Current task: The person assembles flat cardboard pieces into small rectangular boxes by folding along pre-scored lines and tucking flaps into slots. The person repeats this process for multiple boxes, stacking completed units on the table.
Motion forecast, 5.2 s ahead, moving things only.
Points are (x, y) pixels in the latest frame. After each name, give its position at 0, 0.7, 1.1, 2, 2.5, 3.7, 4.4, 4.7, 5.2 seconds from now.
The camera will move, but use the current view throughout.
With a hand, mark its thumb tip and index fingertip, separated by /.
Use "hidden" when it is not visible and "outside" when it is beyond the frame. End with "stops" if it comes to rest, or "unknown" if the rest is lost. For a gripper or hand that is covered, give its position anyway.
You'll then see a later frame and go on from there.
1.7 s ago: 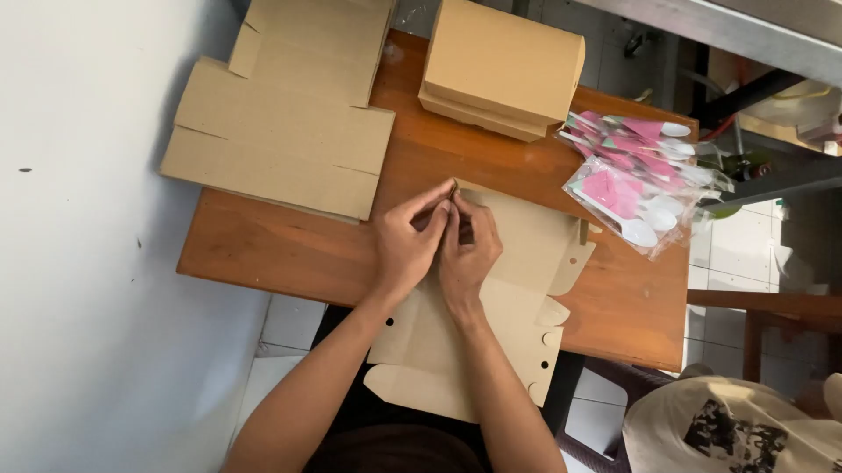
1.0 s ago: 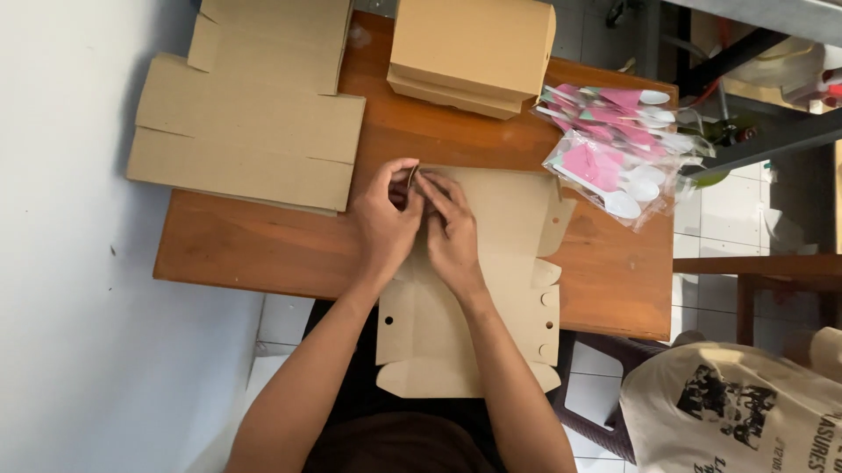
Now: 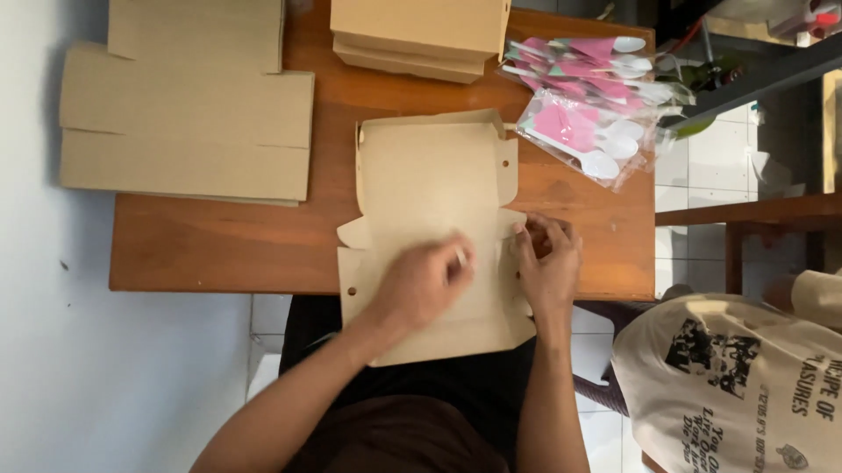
brown cardboard box with holed flaps: (434, 236) (430, 238) (425, 250) (413, 246) (418, 251) (437, 240) (435, 219) (428, 239) (432, 224)
left hand: (474, 266)/(468, 265) (497, 256)/(490, 255) (492, 259)/(490, 255) (480, 245)/(485, 237) (487, 242)/(489, 231) (497, 258)/(510, 237) (494, 258)/(506, 235) (346, 242)/(317, 216) (344, 251)/(326, 232)
right hand: (521, 226)/(528, 217) (493, 273)/(500, 273) (500, 276)/(514, 275) (494, 248)/(503, 243) (508, 236)/(499, 241) (504, 241)/(504, 256) (501, 236)/(505, 234) (508, 238)/(522, 245) (337, 248)/(325, 205)

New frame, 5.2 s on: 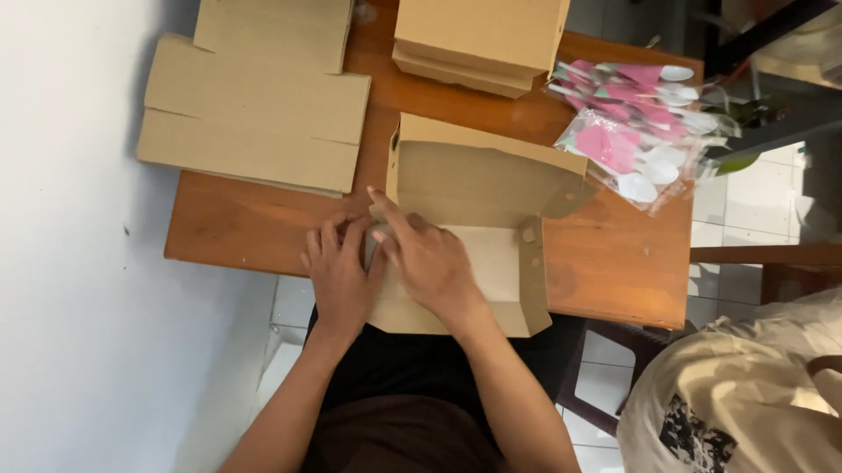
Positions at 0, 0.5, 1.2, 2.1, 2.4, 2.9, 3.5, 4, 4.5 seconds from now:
brown cardboard box with holed flaps: (471, 226) (485, 264) (500, 254) (513, 250) (504, 231) (511, 235) (488, 233) (472, 222) (477, 226)
left hand: (383, 245)/(369, 225) (389, 240)/(373, 215) (413, 233)/(407, 214) (412, 228)/(408, 211) (409, 228)/(410, 200) (412, 235)/(396, 179) (520, 333)/(517, 315) (526, 289)/(531, 282) (529, 264)/(515, 259)
right hand: (380, 239)/(373, 197) (424, 245)/(419, 248) (429, 233)/(425, 227) (418, 256)/(417, 249) (409, 247)/(424, 230) (437, 251)/(439, 215) (559, 255)/(556, 260) (548, 269)/(543, 268) (542, 269)/(540, 267)

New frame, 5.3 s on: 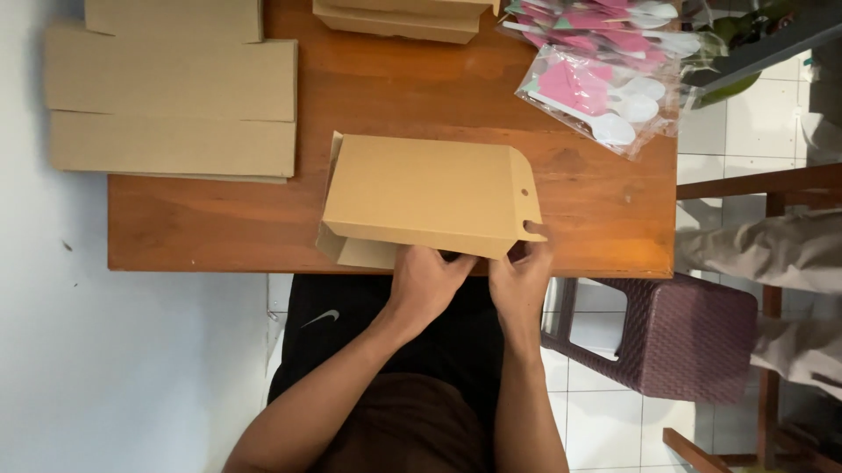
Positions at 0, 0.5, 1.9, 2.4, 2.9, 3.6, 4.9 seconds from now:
brown cardboard box with holed flaps: (428, 200) (401, 195) (407, 187) (402, 183) (380, 160) stops
left hand: (488, 233)/(462, 216) (476, 226)/(449, 208) (340, 252)/(371, 244) (289, 205)/(307, 195) (296, 216)/(281, 149) (317, 218)/(298, 173) (318, 213)/(296, 171)
right hand: (495, 231)/(506, 211) (488, 233)/(489, 227) (529, 273)/(551, 284) (351, 243)/(338, 235) (335, 246)/(334, 239) (344, 215)/(341, 211) (325, 223)/(318, 202)

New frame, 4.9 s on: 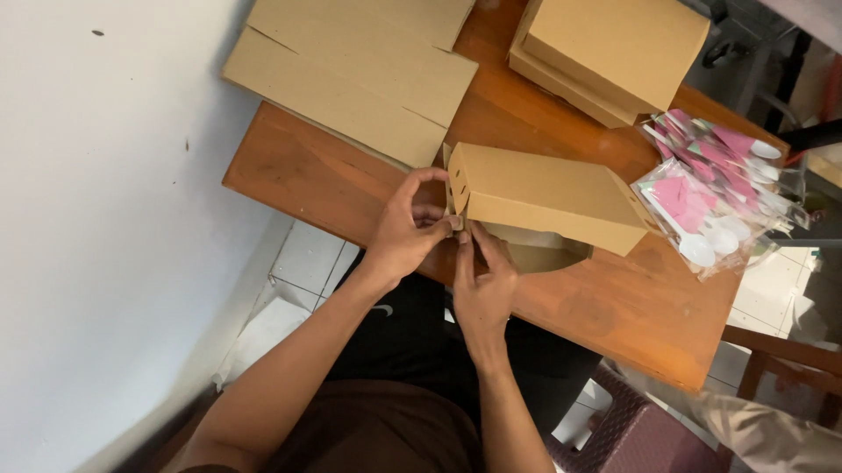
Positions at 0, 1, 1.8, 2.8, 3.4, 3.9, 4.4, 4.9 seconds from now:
brown cardboard box with holed flaps: (542, 205) (539, 207) (547, 217) (556, 218) (546, 228) (544, 229) (539, 220) (550, 219)
left hand: (459, 220)/(451, 175) (455, 223)/(441, 185) (460, 229)/(460, 205) (491, 208)/(498, 169) (487, 194)/(498, 163) (480, 227)/(478, 190) (471, 230)/(459, 182) (503, 205)/(477, 146)
right hand: (466, 232)/(467, 211) (469, 236)/(463, 219) (465, 237)/(463, 208) (658, 231)/(642, 198) (537, 280)/(546, 249) (530, 286)/(541, 259) (509, 275)/(525, 251) (580, 291)/(590, 259)

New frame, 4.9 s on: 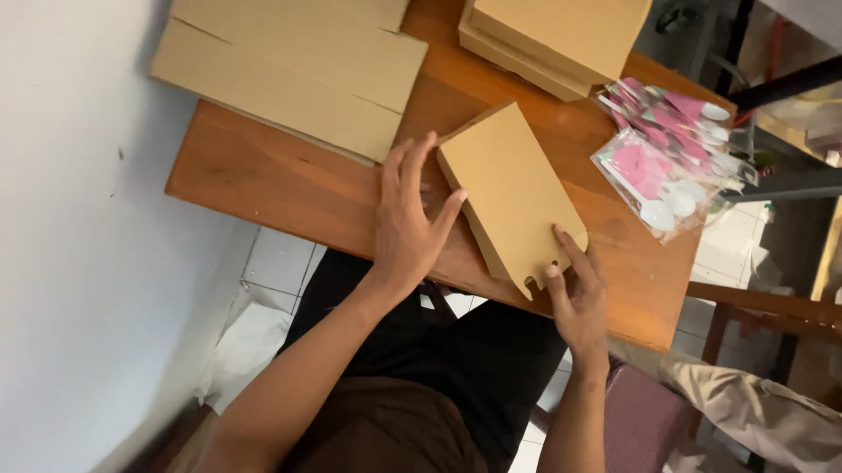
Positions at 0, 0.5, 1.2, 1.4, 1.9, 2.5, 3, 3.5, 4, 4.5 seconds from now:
brown cardboard box with holed flaps: (513, 200) (511, 199) (508, 193) (512, 189) (514, 186) (513, 180) (516, 179) (511, 192) (507, 200) (501, 201)
left hand: (464, 189)/(432, 131) (485, 285)/(528, 233) (507, 279)/(525, 246) (505, 268)/(525, 242) (495, 283)/(526, 237) (507, 261)/(529, 242) (521, 275)/(535, 228) (489, 271)/(530, 267) (468, 183)/(467, 116) (458, 206)/(446, 138)
right hand: (550, 268)/(557, 235) (561, 267)/(557, 233) (510, 253)/(556, 232) (512, 248)/(560, 228) (534, 267)/(560, 228) (528, 248)/(570, 227) (506, 275)/(558, 224) (522, 314)/(564, 223) (536, 252)/(567, 223) (511, 254)/(582, 222)

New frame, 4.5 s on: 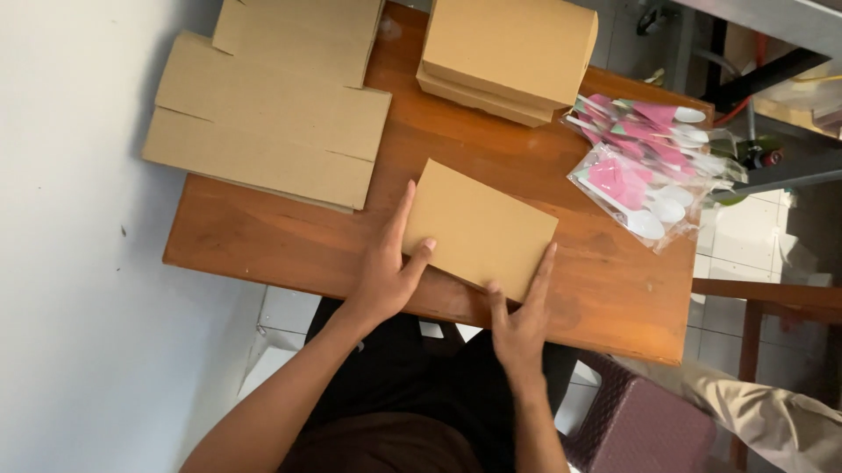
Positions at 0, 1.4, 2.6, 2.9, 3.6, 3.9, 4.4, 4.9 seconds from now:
brown cardboard box with holed flaps: (479, 231) (521, 15) stops
flat T-shaped cardboard blank: (282, 85) (282, 85) (285, 80) (283, 79) (257, 101) (267, 171) (307, 183) (347, 209)
left hand: (429, 245)/(411, 181) (356, 67)/(358, 36) (155, 105)/(156, 102) (148, 110)/(145, 95) (93, 98)/(115, 82) (157, 237)/(155, 246) (204, 258)/(223, 253) (267, 297)/(281, 287)
right hand: (493, 282)/(558, 244) (541, 155)/(618, 115) (481, 239)/(493, 208) (483, 240)/(494, 213) (488, 244)/(494, 223) stops

